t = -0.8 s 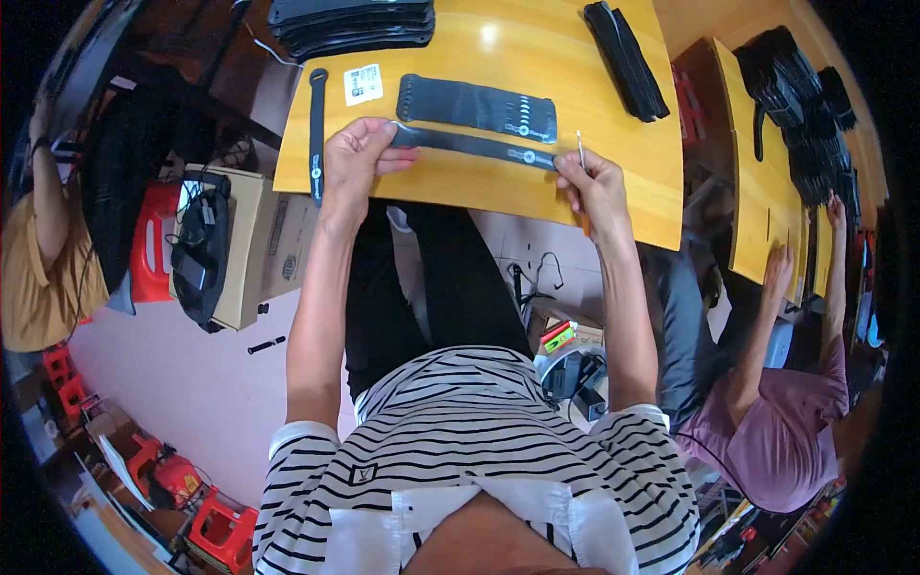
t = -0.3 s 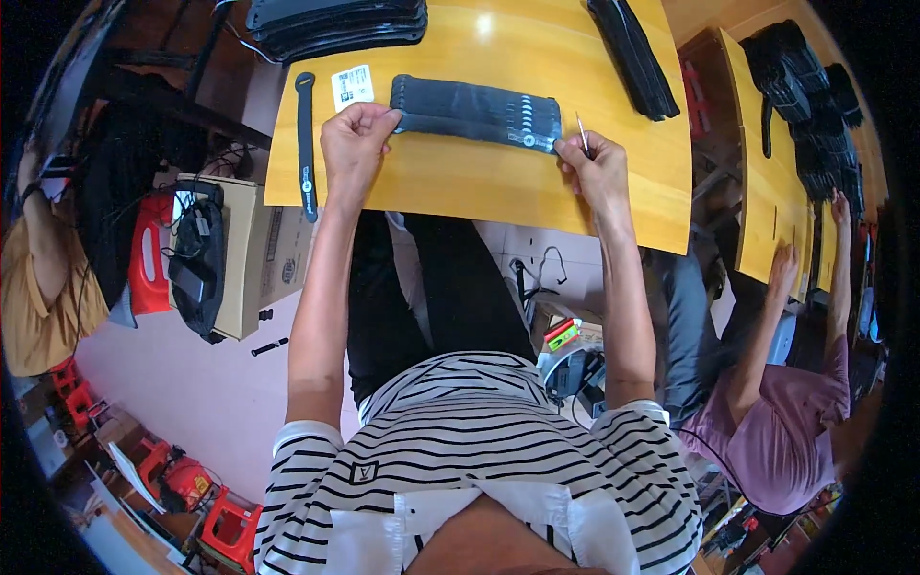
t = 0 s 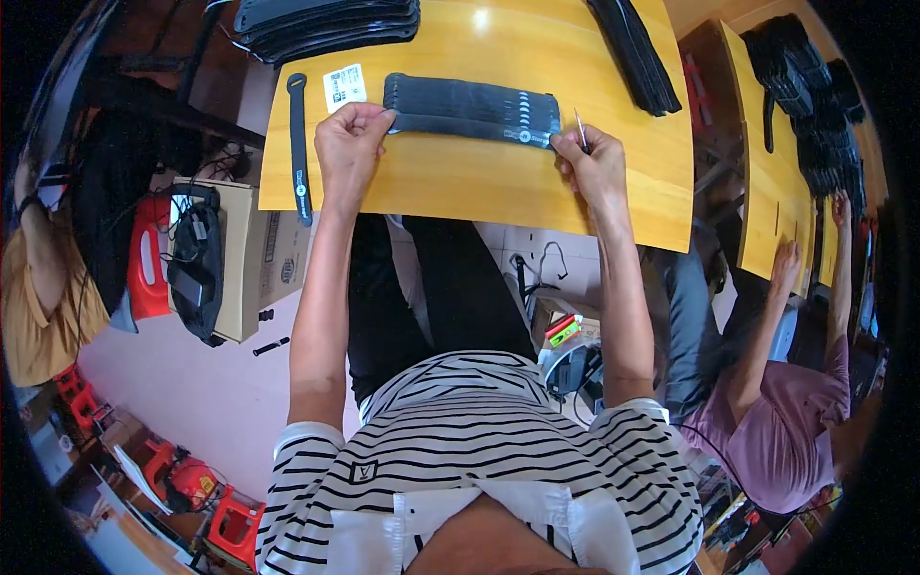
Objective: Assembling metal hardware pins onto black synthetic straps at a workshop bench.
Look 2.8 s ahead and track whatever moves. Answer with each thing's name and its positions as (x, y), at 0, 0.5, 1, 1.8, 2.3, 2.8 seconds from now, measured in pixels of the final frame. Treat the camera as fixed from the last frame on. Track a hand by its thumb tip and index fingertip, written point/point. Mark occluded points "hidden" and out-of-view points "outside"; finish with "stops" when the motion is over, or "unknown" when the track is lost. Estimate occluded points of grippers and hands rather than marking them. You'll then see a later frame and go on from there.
left hand: (393, 113)/(388, 114) (395, 115)/(391, 116) (393, 115)/(388, 115) (391, 114)/(385, 117) (392, 112)/(383, 114) (448, 154)/(436, 118)
right hand: (556, 137)/(562, 150) (558, 140)/(563, 154) (555, 137)/(559, 154) (554, 137)/(560, 153) (554, 132)/(563, 143) (560, 155)/(555, 140)

